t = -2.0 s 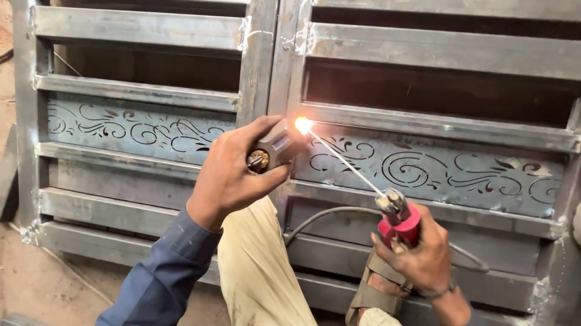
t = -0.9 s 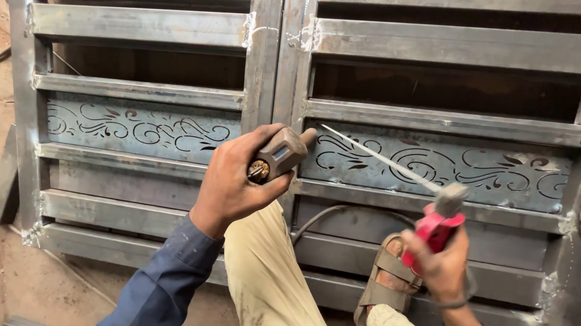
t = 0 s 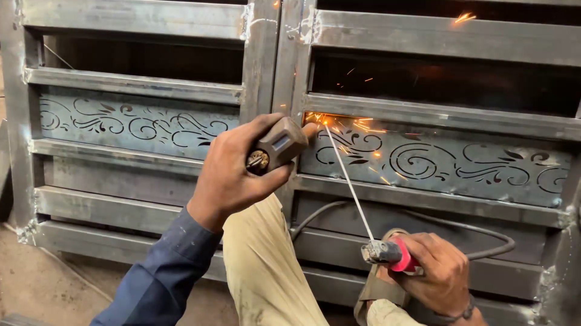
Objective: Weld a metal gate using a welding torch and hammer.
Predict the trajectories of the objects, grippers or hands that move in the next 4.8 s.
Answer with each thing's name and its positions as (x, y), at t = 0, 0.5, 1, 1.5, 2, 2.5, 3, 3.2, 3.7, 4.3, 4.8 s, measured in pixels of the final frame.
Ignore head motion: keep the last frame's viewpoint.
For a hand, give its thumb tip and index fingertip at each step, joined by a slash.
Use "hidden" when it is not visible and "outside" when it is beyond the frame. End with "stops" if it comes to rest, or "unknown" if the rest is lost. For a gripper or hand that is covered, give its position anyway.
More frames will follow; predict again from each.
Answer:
red welding electrode holder with rod: (396, 254) (415, 254) (425, 210) (475, 144) (454, 156) (440, 160) (442, 158) (445, 155) (444, 156) (441, 156) (434, 162)
steel-headed hammer: (278, 147) (277, 149) (277, 149) (276, 148) (273, 150) (276, 146) (278, 146) (277, 146) (279, 145) (278, 141) (288, 134)
left hand: (286, 166)/(282, 119) (288, 168)/(283, 120) (287, 170)/(282, 122) (285, 170)/(283, 119) (282, 171)/(281, 117) (284, 170)/(282, 113) (286, 170)/(286, 117) (286, 170)/(285, 114) (288, 168)/(286, 114) (291, 163)/(286, 107) (298, 153)/(292, 104)
right hand: (391, 267)/(398, 238) (394, 267)/(415, 235) (405, 226)/(428, 187) (443, 160)/(468, 126) (420, 179)/(451, 137) (407, 189)/(440, 140) (409, 181)/(440, 136) (412, 179)/(440, 138) (410, 181)/(441, 138) (409, 179)/(439, 137) (405, 184)/(435, 143)

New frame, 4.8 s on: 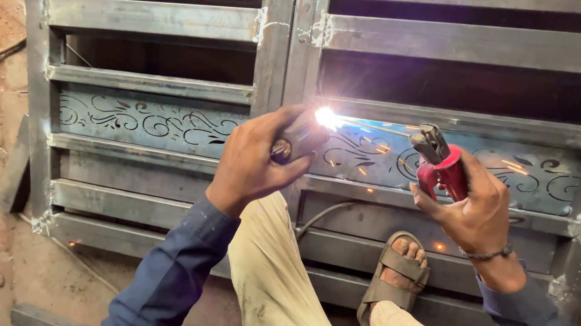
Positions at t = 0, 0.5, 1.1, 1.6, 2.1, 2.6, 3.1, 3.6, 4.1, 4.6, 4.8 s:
red welding electrode holder with rod: (441, 168) (407, 250) (377, 231) (366, 237) (355, 238) (352, 238) (346, 236) (353, 229) (371, 220) (370, 222) (362, 226)
steel-headed hammer: (300, 139) (337, 80) (344, 68) (344, 68) stops
left hand: (309, 156)/(304, 110) (342, 104)/(337, 59) (346, 91)/(341, 45) (347, 92)/(341, 48) (343, 91)/(334, 49) (348, 87)/(337, 52) (344, 94)/(337, 49) (346, 96)/(341, 52) (346, 94)/(338, 49) (341, 94)/(335, 48) (341, 94)/(334, 50)
right hand: (413, 190)/(442, 150) (391, 263)/(412, 235) (368, 242)/(380, 214) (364, 247)/(370, 219) (367, 254)/(357, 224) (363, 252)/(356, 222) (359, 251)/(348, 219) (354, 246)/(352, 212) (358, 238)/(368, 204) (360, 238)/(373, 203) (361, 243)/(363, 209)

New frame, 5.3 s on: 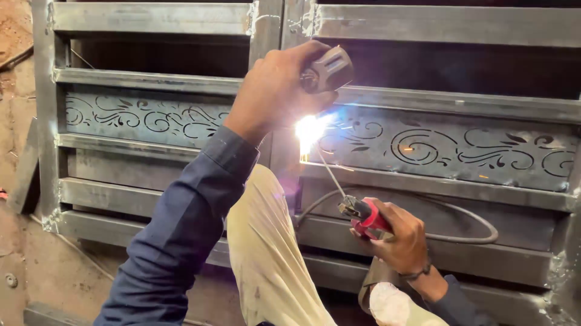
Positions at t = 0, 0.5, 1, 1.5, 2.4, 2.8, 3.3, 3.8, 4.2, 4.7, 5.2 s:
red welding electrode holder with rod: (369, 216) (464, 269) (530, 278) (489, 261) (455, 195) (464, 196) (509, 168) (511, 160) stops
steel-headed hammer: (327, 71) (315, 97) (328, 131) (379, 141) (381, 118) (379, 117) stops
left hand: (332, 95)/(326, 51) (322, 120)/(323, 69) (330, 156)/(336, 109) (377, 162)/(392, 114) (380, 140)/(393, 95) (377, 138)/(393, 88) (378, 140)/(395, 88) (377, 141)/(395, 88) stops
right hand: (354, 229)/(366, 199) (429, 275)/(457, 245) (483, 273)/(516, 271) (453, 261)/(496, 245) (427, 204)/(463, 177) (433, 206)/(468, 181) (482, 175)/(500, 155) (484, 168)/(505, 148) (480, 173)/(503, 155) (480, 171)/(503, 151) (481, 169)/(501, 149)

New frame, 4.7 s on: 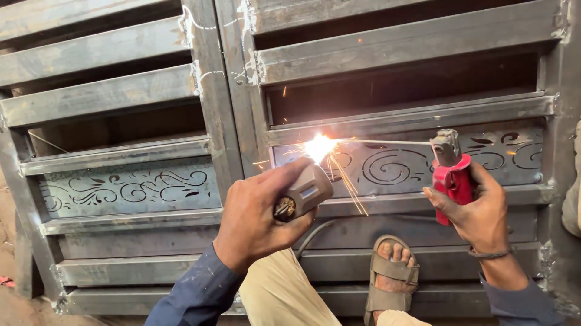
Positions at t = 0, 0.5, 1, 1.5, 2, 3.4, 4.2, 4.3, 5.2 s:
red welding electrode holder with rod: (450, 175) (452, 174) (454, 169) (448, 179) (461, 222) (536, 240) (500, 195) (506, 191) (516, 187)
steel-headed hammer: (304, 193) (304, 193) (304, 194) (303, 195) (301, 182) (356, 222) (391, 205) (390, 204) (391, 200)
left hand: (310, 211)/(310, 161) (313, 212)/(309, 161) (314, 213)/(309, 163) (315, 213)/(309, 163) (319, 198)/(303, 149) (354, 245)/(356, 186) (386, 226)/(405, 161) stops
right hand: (428, 190)/(445, 163) (428, 189)/(443, 162) (431, 184)/(445, 160) (420, 198)/(443, 168) (432, 236)/(462, 203) (505, 252)/(527, 214) (471, 210)/(493, 178) (479, 207)/(498, 175) (489, 207)/(504, 173)

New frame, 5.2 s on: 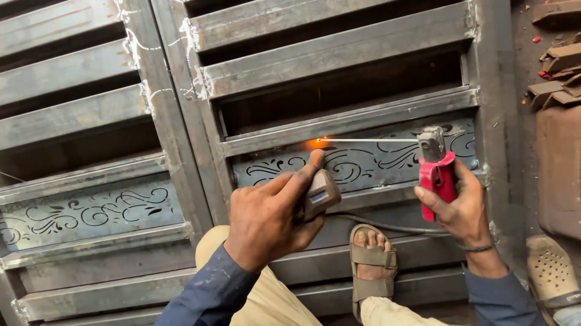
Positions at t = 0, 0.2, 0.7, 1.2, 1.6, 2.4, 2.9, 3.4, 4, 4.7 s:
red welding electrode holder with rod: (437, 172) (439, 168) (441, 165) (442, 163) (442, 162) (437, 156) (436, 157) (430, 161) (428, 158) (418, 171)
left hand: (319, 215)/(319, 157) (320, 216)/(316, 165) (320, 220)/(320, 157) (321, 218)/(315, 165) (320, 221)/(314, 167) (320, 218)/(316, 169) (319, 216)/(315, 167) (320, 217)/(314, 170) (318, 214)/(315, 170) (318, 212)/(314, 164)
right hand: (417, 191)/(428, 161) (421, 185)/(430, 157) (423, 182)/(432, 154) (423, 181)/(431, 153) (424, 179)/(432, 153) (419, 174)/(435, 155) (416, 178)/(432, 152) (409, 182)/(429, 156) (407, 181)/(425, 152) (405, 196)/(423, 163)

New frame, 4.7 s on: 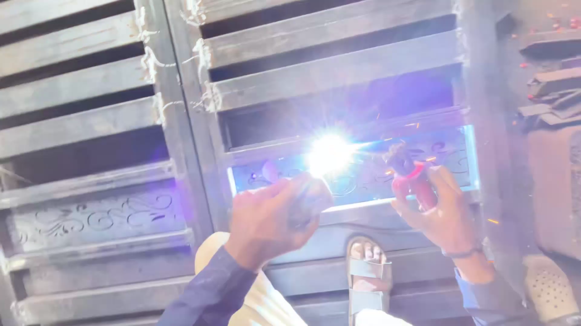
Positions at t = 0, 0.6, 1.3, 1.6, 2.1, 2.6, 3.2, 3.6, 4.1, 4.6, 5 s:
red welding electrode holder with rod: (410, 179) (511, 229) (475, 197) (483, 192) (490, 183) (489, 174) (491, 169) (490, 172) stops
steel-headed hammer: (311, 199) (374, 220) (408, 188) (408, 182) (404, 179) (404, 179) (405, 180) (408, 181) stops
left hand: (314, 219)/(309, 172) (365, 243)/(377, 193) (402, 206)/(411, 164) (403, 203)/(413, 154) (402, 199)/(408, 156) (404, 196)/(409, 158) (402, 199)/(412, 158) (403, 202)/(415, 155) (404, 200)/(415, 159) (404, 201)/(417, 159) (405, 202)/(417, 151)
right hand: (398, 204)/(415, 172) (486, 242)/(512, 218) (453, 216)/(484, 183) (464, 204)/(483, 182) (475, 192)/(483, 174) (471, 184)/(486, 164) (471, 181)/(484, 163) (467, 183)/(489, 163) (469, 185)/(494, 155) (469, 183)/(491, 159) (464, 184)/(489, 157)

